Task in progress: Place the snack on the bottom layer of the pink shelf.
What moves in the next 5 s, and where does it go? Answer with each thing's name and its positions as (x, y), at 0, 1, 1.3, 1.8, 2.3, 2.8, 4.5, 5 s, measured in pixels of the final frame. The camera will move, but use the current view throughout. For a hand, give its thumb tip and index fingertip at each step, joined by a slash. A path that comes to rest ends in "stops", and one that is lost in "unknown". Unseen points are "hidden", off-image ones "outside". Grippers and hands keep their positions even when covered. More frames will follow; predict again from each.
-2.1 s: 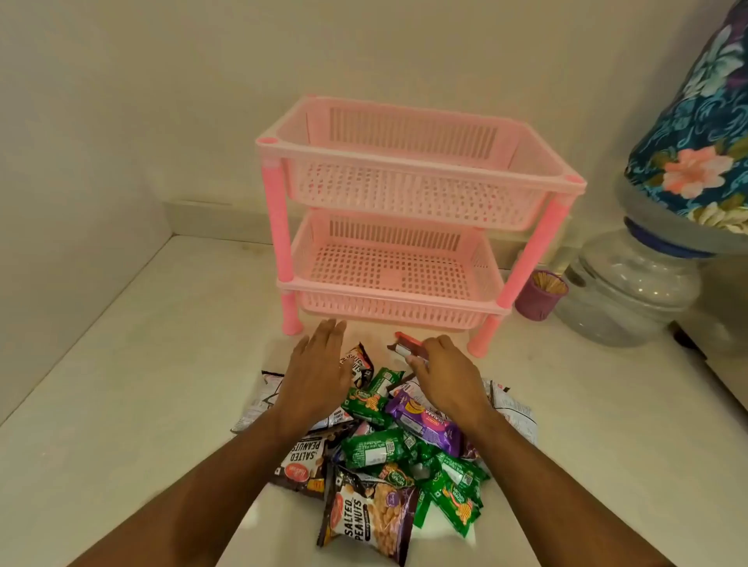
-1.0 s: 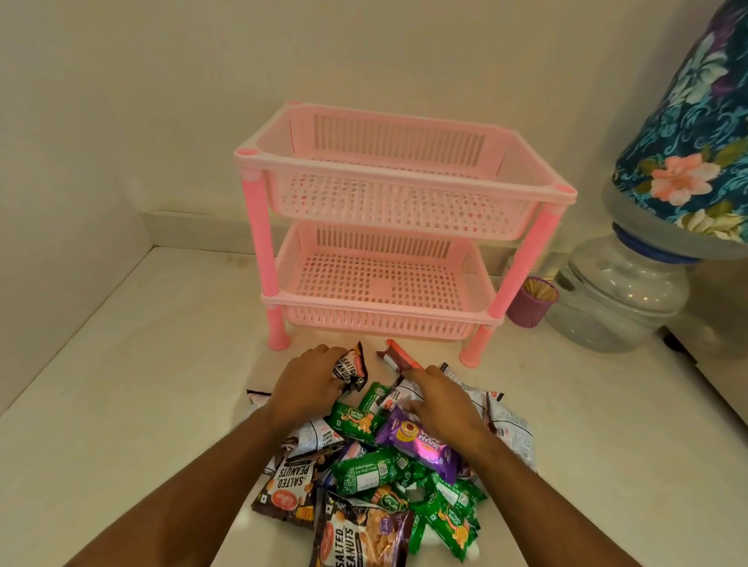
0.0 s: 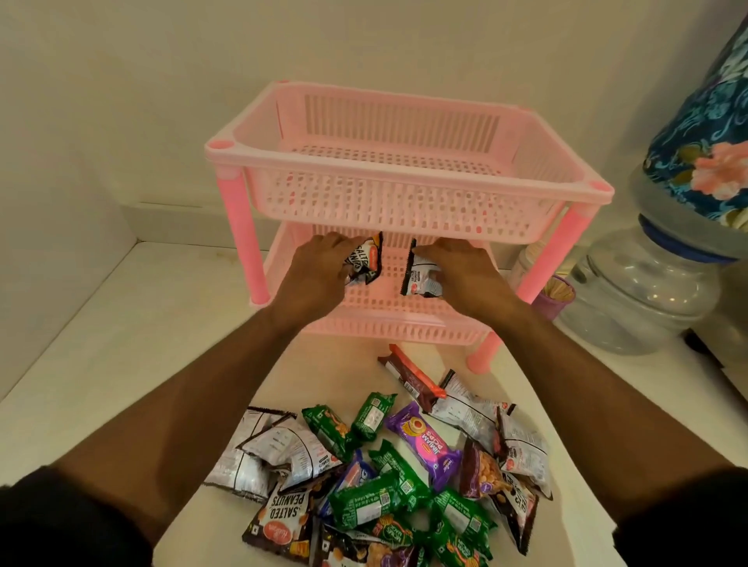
salted peanuts packet: (361, 260) (337, 294) (342, 295) (344, 295) (333, 291) stops
silver-backed snack packet: (423, 274) (445, 302) (424, 306) (427, 304) (440, 305) stops
silver-backed snack packet: (467, 412) (467, 412) (467, 412) (467, 412) (467, 412) (486, 424) hidden hidden
left hand: (343, 269)/(358, 239) (335, 283)/(332, 283) (347, 292)/(332, 296) (349, 288)/(333, 279) (464, 377)/(453, 379) (459, 432)/(491, 387) unknown
right hand: (434, 276)/(419, 250) (436, 289)/(433, 282) (427, 308)/(432, 300) (432, 294)/(436, 280) (490, 340)/(475, 328) (537, 473)/(518, 421) unknown

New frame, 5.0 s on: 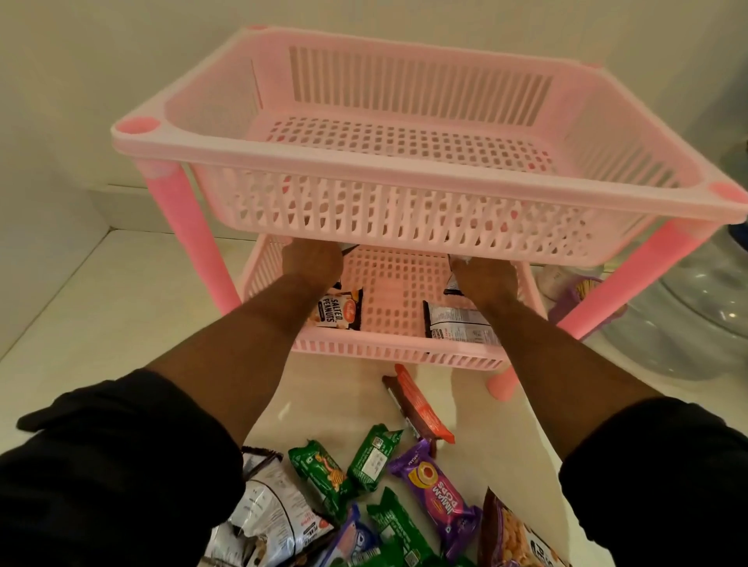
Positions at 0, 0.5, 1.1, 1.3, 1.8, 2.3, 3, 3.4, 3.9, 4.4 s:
silver-backed snack packet: hidden (345, 252) (339, 252) (337, 250) (318, 265) stops
silver-backed snack packet: hidden (451, 278) (455, 276) (453, 276) (470, 283) stops
orange and brown biscuit pack: (418, 406) (418, 406) (418, 406) (418, 406) (418, 406) (418, 406) (430, 420) (445, 378) (393, 282) (373, 270)
purple biscuit pack: (436, 496) (436, 496) (436, 496) (436, 496) (436, 496) (436, 496) (422, 466) (479, 454) (443, 300) (418, 267)

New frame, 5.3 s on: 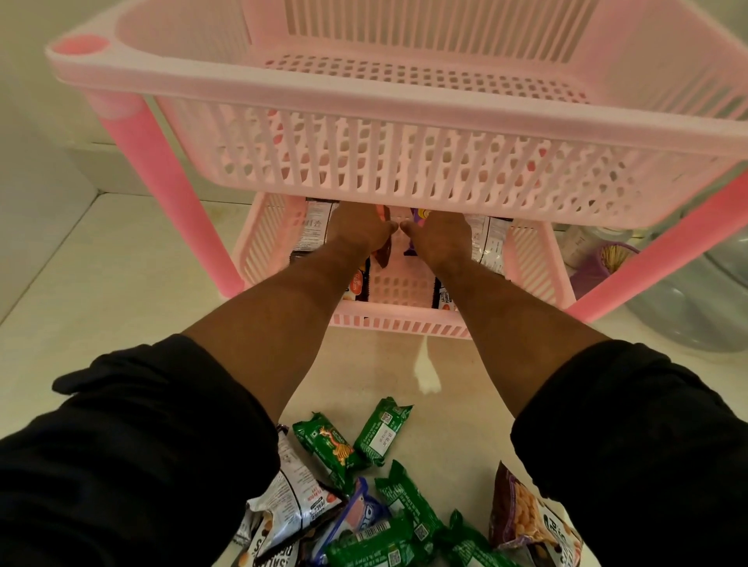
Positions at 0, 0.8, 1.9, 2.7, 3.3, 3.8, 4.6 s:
green biscuit pack: (330, 448) (330, 448) (340, 453) (412, 355) (424, 289) (411, 294) (393, 333)
green biscuit pack: (382, 430) (382, 430) (371, 441) (464, 311) (412, 226) (413, 268) (402, 290)
left hand: (396, 220)/(375, 215) (390, 240)/(383, 227) (314, 445)/(352, 424) (401, 366)/(411, 324) (409, 296)/(409, 275) (391, 290)/(395, 286) (400, 278)/(396, 261)
right hand: (403, 219)/(428, 208) (426, 241)/(434, 243) (409, 457)/(365, 414) (466, 327)/(464, 281) (417, 242)/(414, 212) (411, 282)/(404, 256) (435, 264)/(429, 249)

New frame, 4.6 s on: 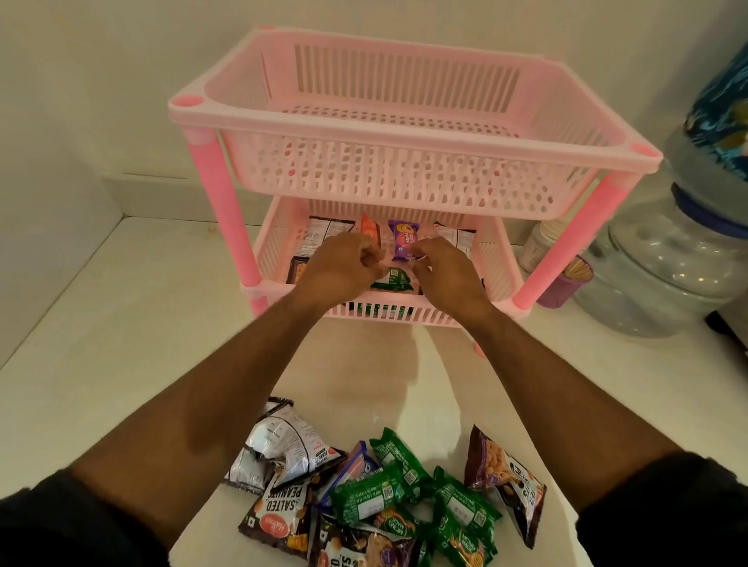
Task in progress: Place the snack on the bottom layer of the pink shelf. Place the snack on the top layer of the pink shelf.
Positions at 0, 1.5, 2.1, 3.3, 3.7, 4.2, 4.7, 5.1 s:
silver-backed snack packet: (293, 443) (307, 428) (352, 237) (322, 124) (308, 128) (304, 159) stops
salted peanuts packet: (506, 479) (491, 469) (586, 253) (510, 146) (514, 153) (505, 181) stops
left hand: (386, 270)/(382, 258) (312, 437)/(328, 397) (370, 233)/(375, 188) (331, 140)/(341, 121) (354, 114)/(333, 127) (324, 161)/(342, 143) (336, 104)/(337, 94) (322, 157)/(318, 161)
right hand: (413, 262)/(408, 251) (495, 480)/(488, 432) (575, 257)/(559, 186) (504, 146)/(483, 128) (483, 130)/(481, 140) (480, 174)/(464, 150) (487, 137)/(477, 127) (473, 131)/(465, 122)

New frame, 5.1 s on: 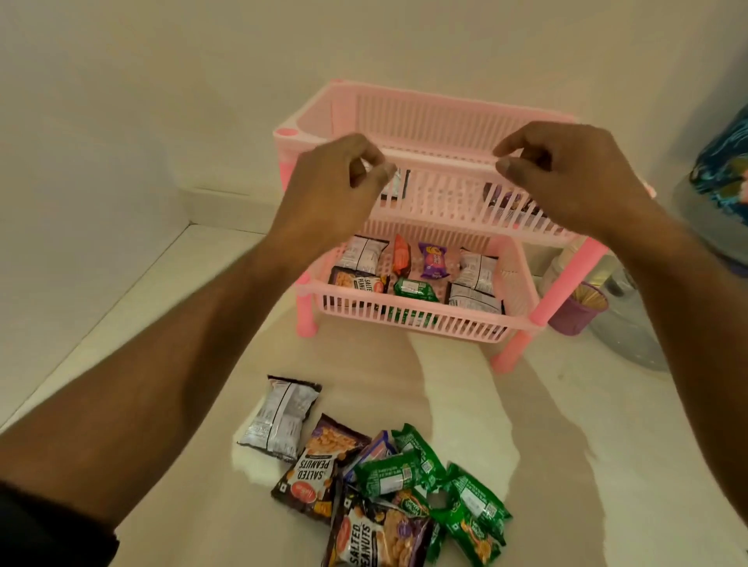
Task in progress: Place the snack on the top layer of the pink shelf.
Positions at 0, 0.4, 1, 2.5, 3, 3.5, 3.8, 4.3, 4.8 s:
silver-backed snack packet: (280, 417) (280, 417) (293, 399) (400, 62) (394, 91) (374, 122) (375, 131) (377, 137) (380, 137)
salted peanuts packet: (319, 466) (319, 466) (308, 479) (511, 116) (531, 117) (532, 152) (530, 156) (522, 162) (521, 161)
left hand: (385, 175)/(382, 178) (322, 335)/(321, 330) (307, 404)/(287, 375) (389, 96)/(383, 40) (389, 89)/(377, 93) (374, 122)/(374, 128) (372, 134)/(370, 129) (381, 156)/(369, 141) (390, 140)/(377, 126)
right hand: (500, 163)/(494, 157) (371, 345)/(365, 331) (334, 460)/(291, 448) (511, 140)/(515, 104) (533, 109)/(561, 89) (533, 141)/(536, 142) (526, 144)/(535, 149) (507, 165)/(522, 173) (519, 148)/(529, 146)

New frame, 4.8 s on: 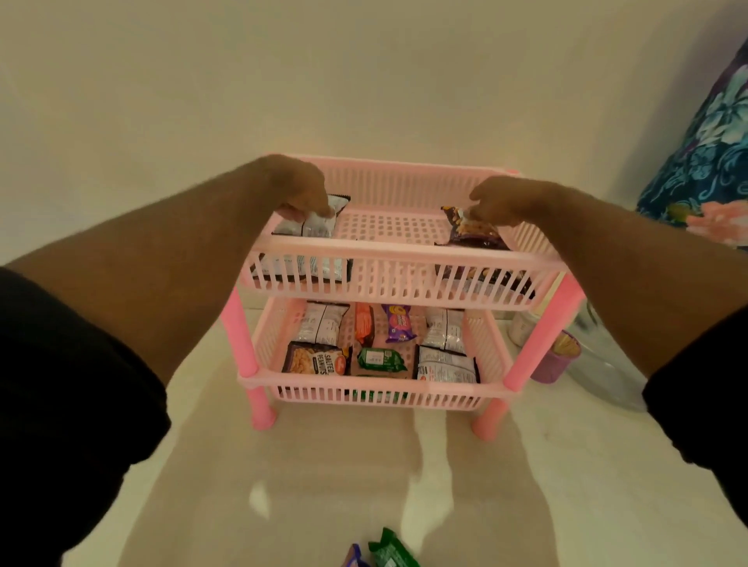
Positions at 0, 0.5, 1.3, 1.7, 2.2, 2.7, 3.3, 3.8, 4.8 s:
blue biscuit pack: (354, 556) (354, 556) (354, 556) (357, 557) (353, 530) (318, 523) (351, 391) (379, 208) (366, 225)
salted peanuts packet: outside outside outside outside outside outside (428, 433) (472, 202) (416, 209)
left hand: (333, 212)/(319, 197) (385, 186)/(377, 161) (365, 560)/(358, 509) outside/(366, 560) outside/(364, 546) outside/(325, 518) (362, 416)/(347, 386) (399, 220)/(378, 191) (381, 225)/(376, 207)
right hand: (468, 210)/(477, 204) (472, 183)/(479, 184) (394, 538)/(393, 525) outside outside outside (446, 470)/(454, 430) (473, 226)/(501, 196) (423, 197)/(426, 204)

